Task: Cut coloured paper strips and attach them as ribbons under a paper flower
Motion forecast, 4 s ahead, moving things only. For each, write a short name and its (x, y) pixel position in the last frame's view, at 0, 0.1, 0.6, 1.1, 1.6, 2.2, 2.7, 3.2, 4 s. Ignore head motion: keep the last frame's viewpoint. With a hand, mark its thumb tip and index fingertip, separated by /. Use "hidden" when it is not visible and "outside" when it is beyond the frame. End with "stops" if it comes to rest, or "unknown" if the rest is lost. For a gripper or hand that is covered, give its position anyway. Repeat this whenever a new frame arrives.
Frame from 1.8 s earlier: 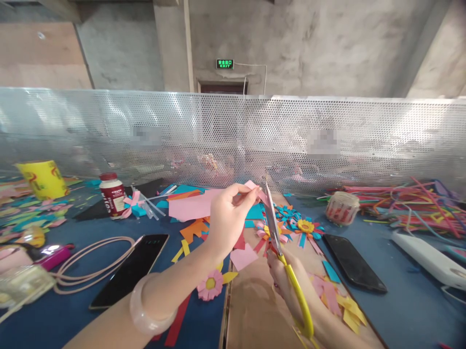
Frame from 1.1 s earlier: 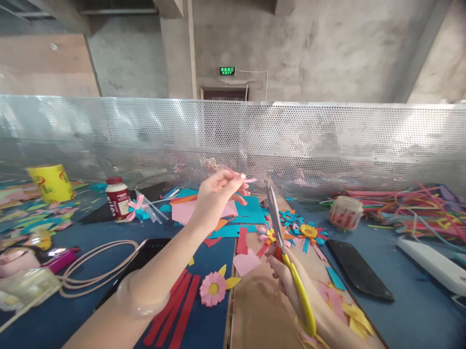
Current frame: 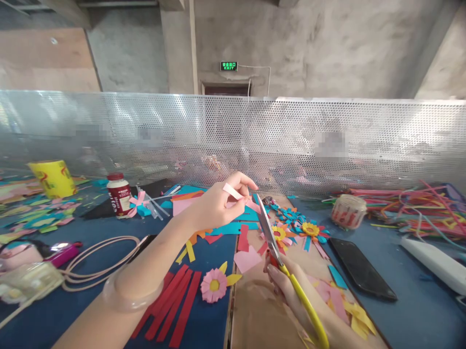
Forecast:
scissors with yellow and red handles: (280, 261) (279, 261) (278, 261) (279, 262) (279, 261) (279, 261) (278, 262) (293, 251) (295, 248)
long pink paper strip: (242, 199) (242, 199) (242, 199) (244, 200) (244, 201) (243, 199) (242, 197) (215, 233) (199, 320)
left hand: (246, 202)/(255, 191) (246, 202)/(255, 192) (248, 202)/(257, 193) (250, 204)/(260, 194) (250, 203)/(261, 194) (251, 203)/(261, 191) (249, 201)/(260, 185) (215, 244)/(225, 224) outside/(204, 314)
right hand: (270, 265)/(268, 275) (272, 266)/(269, 276) (265, 265)/(274, 276) (268, 259)/(268, 272) (271, 268)/(273, 259) (274, 265)/(275, 279) (272, 272)/(274, 276) (277, 260)/(281, 262) (282, 251)/(287, 259)

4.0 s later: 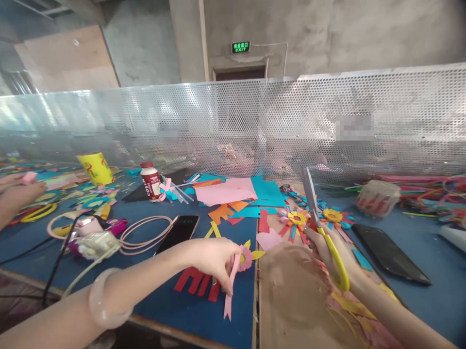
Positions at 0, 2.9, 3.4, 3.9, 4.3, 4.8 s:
scissors with yellow and red handles: (319, 228) (337, 225) (344, 223) (354, 218) (352, 218) (349, 221)
long pink paper strip: (232, 281) (244, 293) stops
turquoise paper piece: (251, 211) (251, 211) (251, 211) (251, 211) (253, 209) (251, 190)
right hand: (306, 230)/(310, 238) (318, 218)/(320, 234) (328, 216)/(323, 230) (338, 213)/(328, 228) (332, 215)/(326, 230) (330, 215)/(325, 231)

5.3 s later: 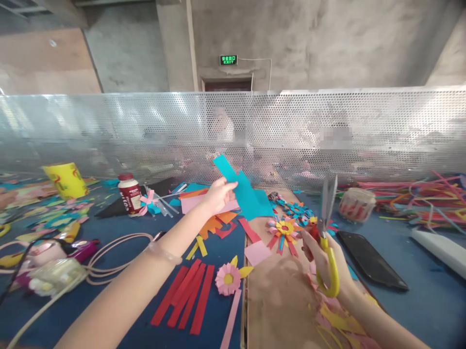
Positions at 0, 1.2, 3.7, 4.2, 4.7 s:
scissors with yellow and red handles: (323, 236) hidden (305, 213) (303, 215) (288, 225)
turquoise paper piece: (240, 189) (224, 206) (236, 239) (261, 218) (273, 233)
left hand: (240, 184)/(237, 182) (222, 196)/(222, 194) unknown

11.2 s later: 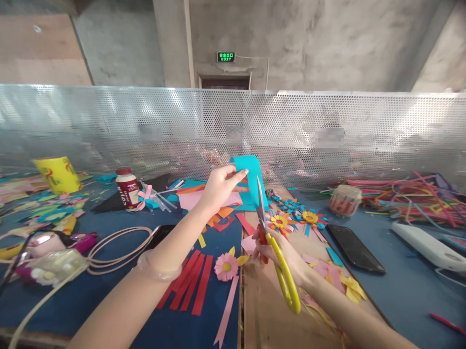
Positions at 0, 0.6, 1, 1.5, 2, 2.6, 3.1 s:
right hand: (262, 252)/(260, 245) (261, 253)/(260, 246) (259, 249)/(260, 246) (261, 250)/(263, 251) (263, 251)/(267, 255) (263, 250)/(267, 253) (258, 241)/(256, 243)

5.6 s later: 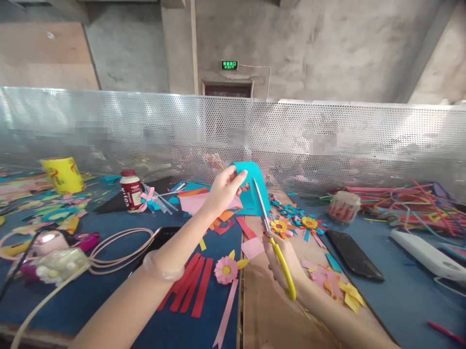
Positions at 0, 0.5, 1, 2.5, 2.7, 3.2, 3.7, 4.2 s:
turquoise paper piece: (254, 180) (249, 172) (246, 169) (254, 180) (253, 176) (261, 185) (260, 179) (261, 180)
left hand: (249, 172)/(248, 179) (247, 172)/(248, 176) (245, 171)/(245, 174) (250, 177)/(245, 182) (251, 178)/(247, 183) (254, 183)/(251, 184) stops
right hand: (261, 241)/(268, 251) (260, 240)/(264, 251) (257, 245)/(262, 252) (256, 247)/(261, 251) (257, 244)/(262, 250) (257, 237)/(257, 232) (258, 241)/(258, 239) (258, 240)/(256, 239)

